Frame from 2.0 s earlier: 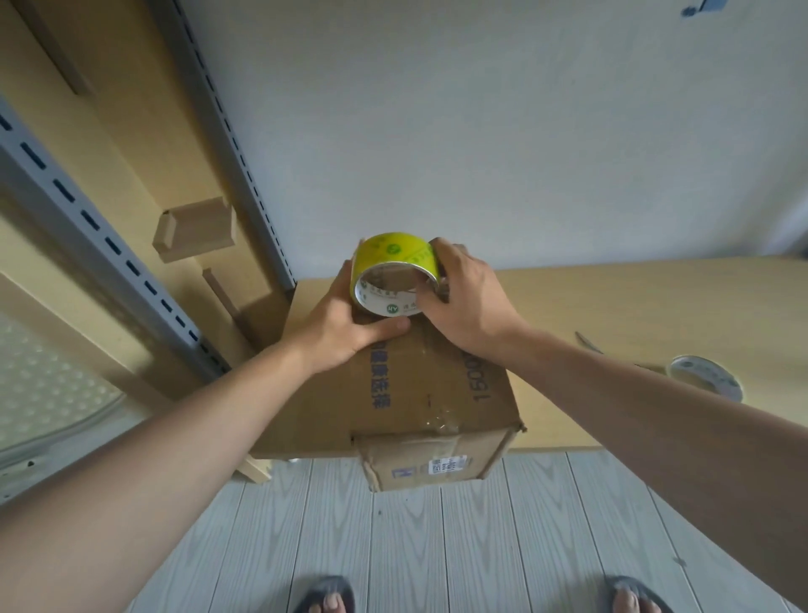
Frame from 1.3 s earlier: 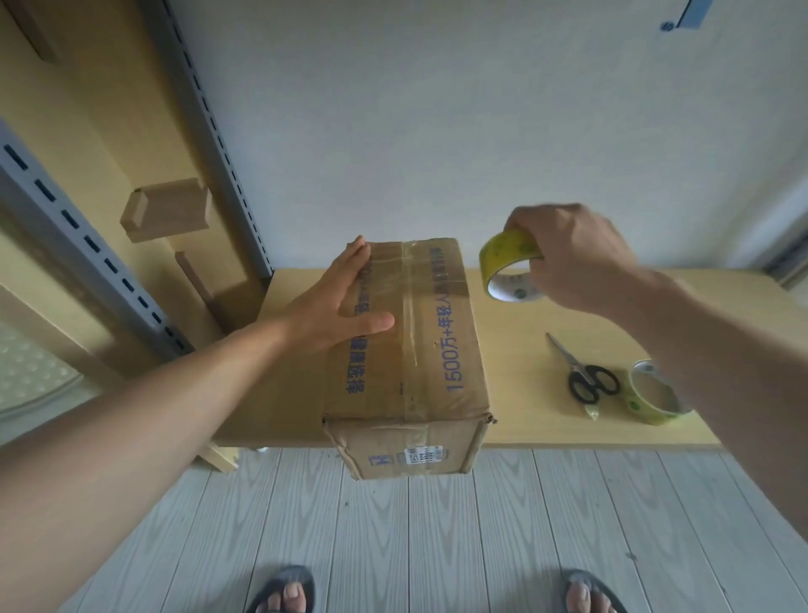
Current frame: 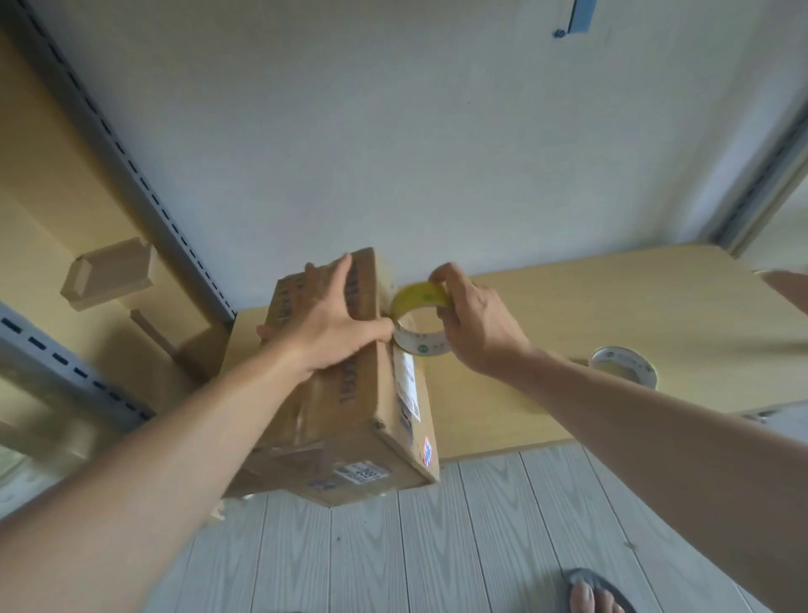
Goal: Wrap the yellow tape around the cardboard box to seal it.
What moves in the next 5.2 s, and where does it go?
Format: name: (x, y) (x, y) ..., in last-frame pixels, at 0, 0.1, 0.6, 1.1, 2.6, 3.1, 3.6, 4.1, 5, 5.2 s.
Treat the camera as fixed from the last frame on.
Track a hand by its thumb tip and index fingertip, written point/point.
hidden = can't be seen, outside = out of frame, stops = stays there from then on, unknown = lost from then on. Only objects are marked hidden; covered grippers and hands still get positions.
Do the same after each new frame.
brown cardboard box: (347, 373) (332, 376) (373, 398) (369, 395) (428, 367) (392, 374) (387, 376) (385, 367) (421, 368) (403, 365)
yellow tape roll: (423, 319) (382, 303) (327, 326) (459, 323) (466, 279) (363, 298) (364, 291) (492, 328) (500, 352) (488, 351)
left hand: (387, 332)/(346, 253) (337, 324)/(309, 256) (340, 365)/(315, 322) (338, 368)/(317, 298) (334, 349)/(350, 371) (332, 331)/(358, 283) (378, 350)/(371, 288) (380, 346)/(352, 272) (509, 347)/(409, 263) (477, 340)/(394, 267)
right hand: (443, 304)/(427, 283) (412, 292)/(397, 265) (352, 330)/(339, 301) (485, 303)/(459, 300) (485, 282)/(479, 276) (389, 308)/(386, 278) (407, 277)/(385, 254) (518, 299)/(490, 295) (511, 328)/(503, 329) (503, 328)/(487, 327)

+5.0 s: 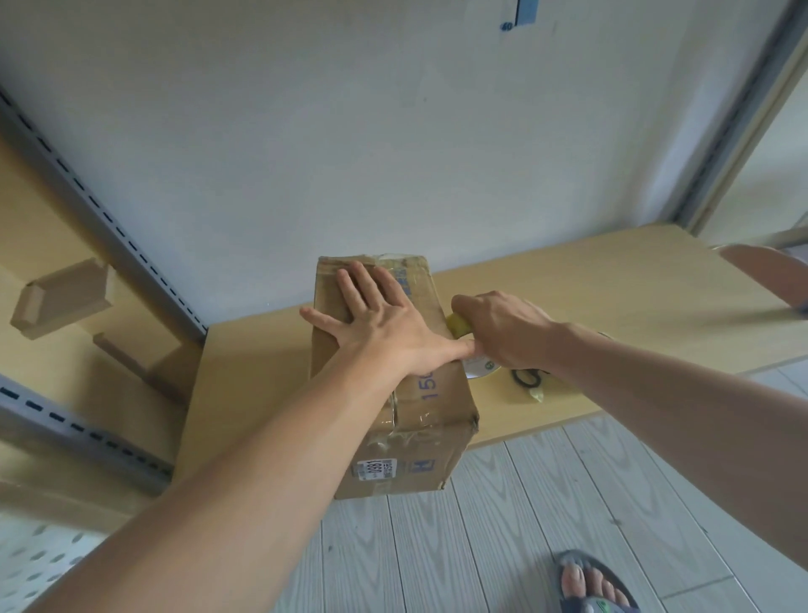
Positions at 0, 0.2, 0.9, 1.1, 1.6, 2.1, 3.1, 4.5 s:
brown cardboard box: (394, 369) (376, 367) (332, 380) (362, 384) (363, 389) (358, 378) (365, 374) (376, 382)
yellow tape roll: (472, 346) (461, 346) (289, 315) (307, 330) (323, 326) (464, 327) (472, 327) (385, 304)
left hand: (478, 341)/(375, 264) (447, 337)/(360, 269) (277, 357)/(278, 331) (309, 371)/(303, 338) (335, 380)/(314, 313) (334, 382)/(303, 305) (301, 325)/(300, 341) (343, 357)/(329, 297)
right hand: (482, 321)/(473, 323) (474, 322)/(457, 322) (308, 309)/(298, 285) (326, 326)/(317, 308) (355, 320)/(337, 301) (482, 313)/(474, 311) (471, 329)/(466, 336) (409, 293)/(400, 281)

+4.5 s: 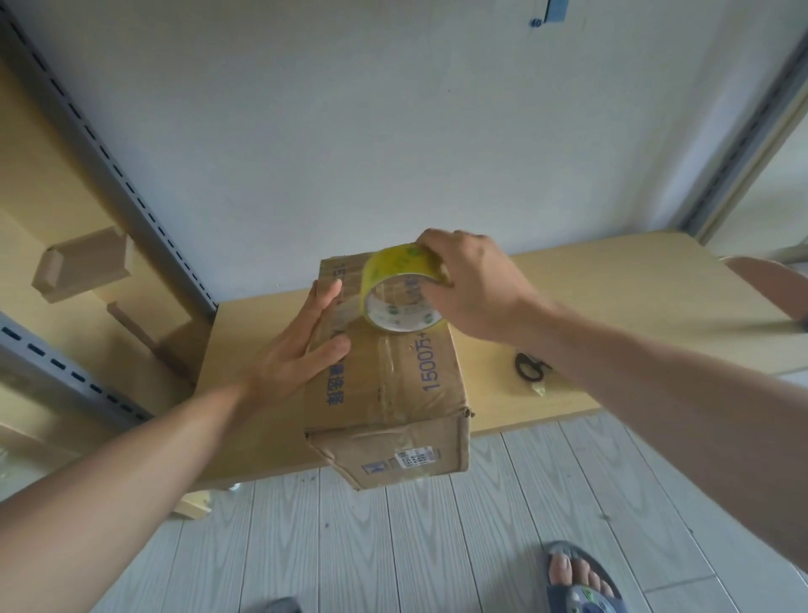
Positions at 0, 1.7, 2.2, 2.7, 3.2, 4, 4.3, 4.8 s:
brown cardboard box: (388, 364) (333, 382) (386, 367) (393, 361) (392, 358) (398, 360) stops
yellow tape roll: (403, 288) (323, 330) (390, 312) (438, 304) (531, 350) (526, 348) (577, 241) (592, 327)
left hand: (358, 337)/(346, 280) (255, 347)/(288, 371) (346, 347)/(337, 295) (368, 341)/(340, 287) (379, 351)/(341, 288) (441, 370)/(426, 303) (411, 342)/(367, 284) (418, 354)/(363, 284)
right hand: (426, 279)/(418, 267) (353, 325)/(351, 307) (414, 310)/(409, 289) (466, 291)/(441, 259) (541, 322)/(524, 319) (548, 336)/(532, 331) (614, 227)/(585, 218) (624, 316)/(609, 312)

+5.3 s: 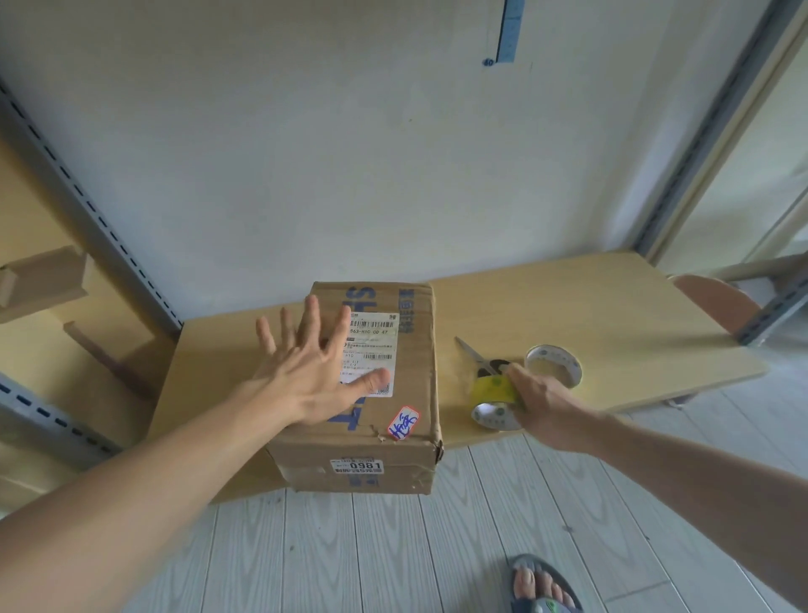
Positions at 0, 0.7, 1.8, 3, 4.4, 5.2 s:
brown cardboard box: (361, 379) (340, 363) (272, 357) (283, 351) (323, 358) (325, 355)
yellow tape roll: (497, 402) (462, 360) (314, 290) (378, 353) (319, 315) (417, 354)
left hand: (403, 371)/(354, 298) (394, 364)/(354, 279) (249, 348)/(233, 282) (342, 337)/(291, 264) (285, 354)/(266, 301) (275, 324)/(259, 336)
right hand: (515, 396)/(514, 392) (483, 364)/(477, 349) (340, 294)/(325, 265) (403, 345)/(392, 333) (351, 300)/(327, 278) (437, 341)/(415, 332)

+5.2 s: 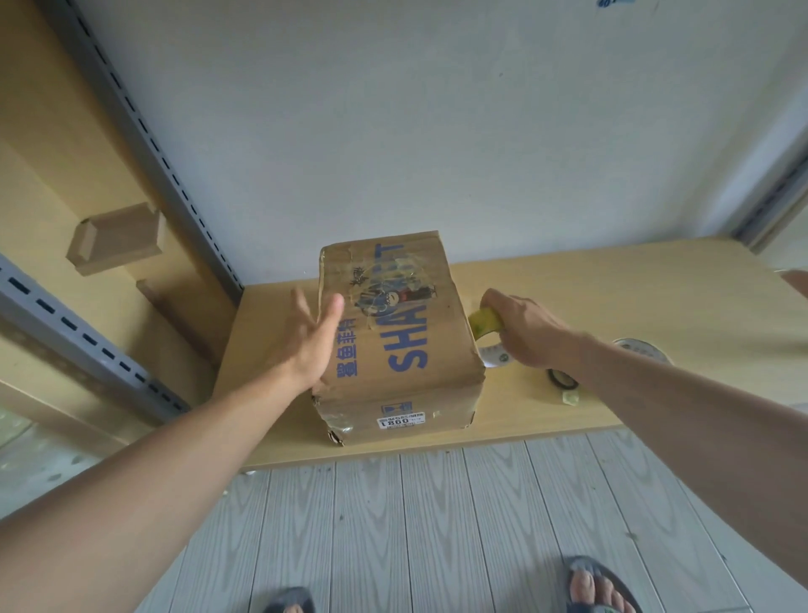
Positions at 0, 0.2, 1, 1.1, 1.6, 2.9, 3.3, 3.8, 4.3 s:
brown cardboard box: (395, 331) (394, 331) (425, 330) (429, 328) (430, 321) (428, 318) (426, 319) (392, 327) (412, 350)
yellow tape roll: (490, 337) (494, 334) (425, 265) (431, 265) (477, 251) (540, 264) (511, 315) (481, 306) (388, 316)
left hand: (348, 295)/(324, 306) (336, 303)/(350, 332) (373, 255)/(374, 254) (417, 281)/(381, 239) (429, 327)/(378, 247) (420, 327)/(377, 247) (437, 284)/(376, 269) (384, 266)/(346, 249) (332, 292)/(365, 330)
right hand: (514, 326)/(489, 314) (512, 330)/(498, 308) (451, 260)/(454, 273) (451, 261)/(454, 276) (518, 231)/(504, 218) (581, 240)/(543, 236) (530, 305)/(508, 301) (505, 296)/(483, 278) (406, 307)/(394, 285)

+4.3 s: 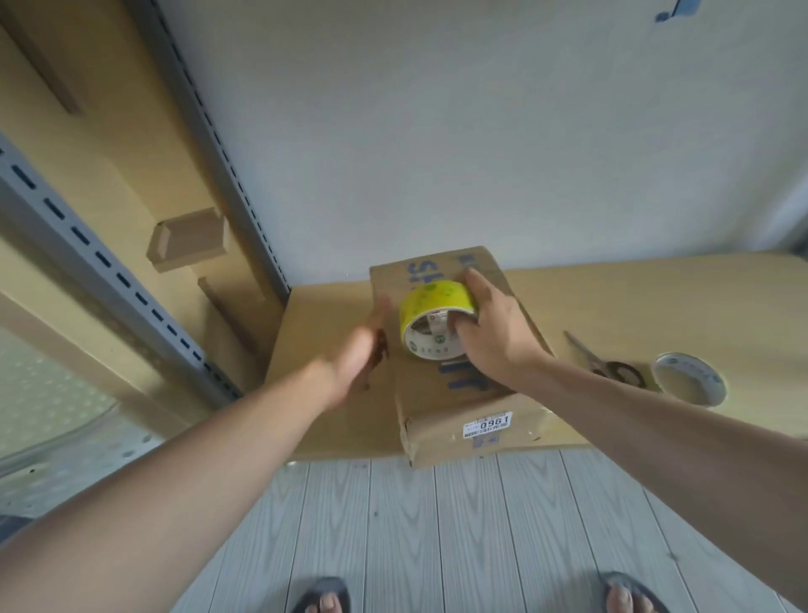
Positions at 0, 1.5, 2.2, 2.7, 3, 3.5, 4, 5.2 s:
brown cardboard box: (457, 354) (472, 340) (449, 340) (387, 336) (415, 335) (423, 338) (423, 337) (420, 328)
yellow tape roll: (438, 320) (557, 348) (553, 361) (453, 294) (461, 281) (454, 280) (442, 280) (507, 366)
left hand: (385, 295)/(410, 333) (423, 285)/(400, 251) (466, 300)/(435, 272) (334, 290)/(356, 309) (360, 297)/(358, 299) (376, 268)/(374, 253) (439, 335)/(399, 252) (413, 259)/(390, 250)
right hand: (456, 312)/(445, 290) (581, 346)/(549, 344) (568, 357)/(561, 346) (473, 307)/(474, 301) (484, 286)/(486, 282) (476, 283)/(472, 281) (466, 285)/(455, 270) (526, 363)/(505, 343)

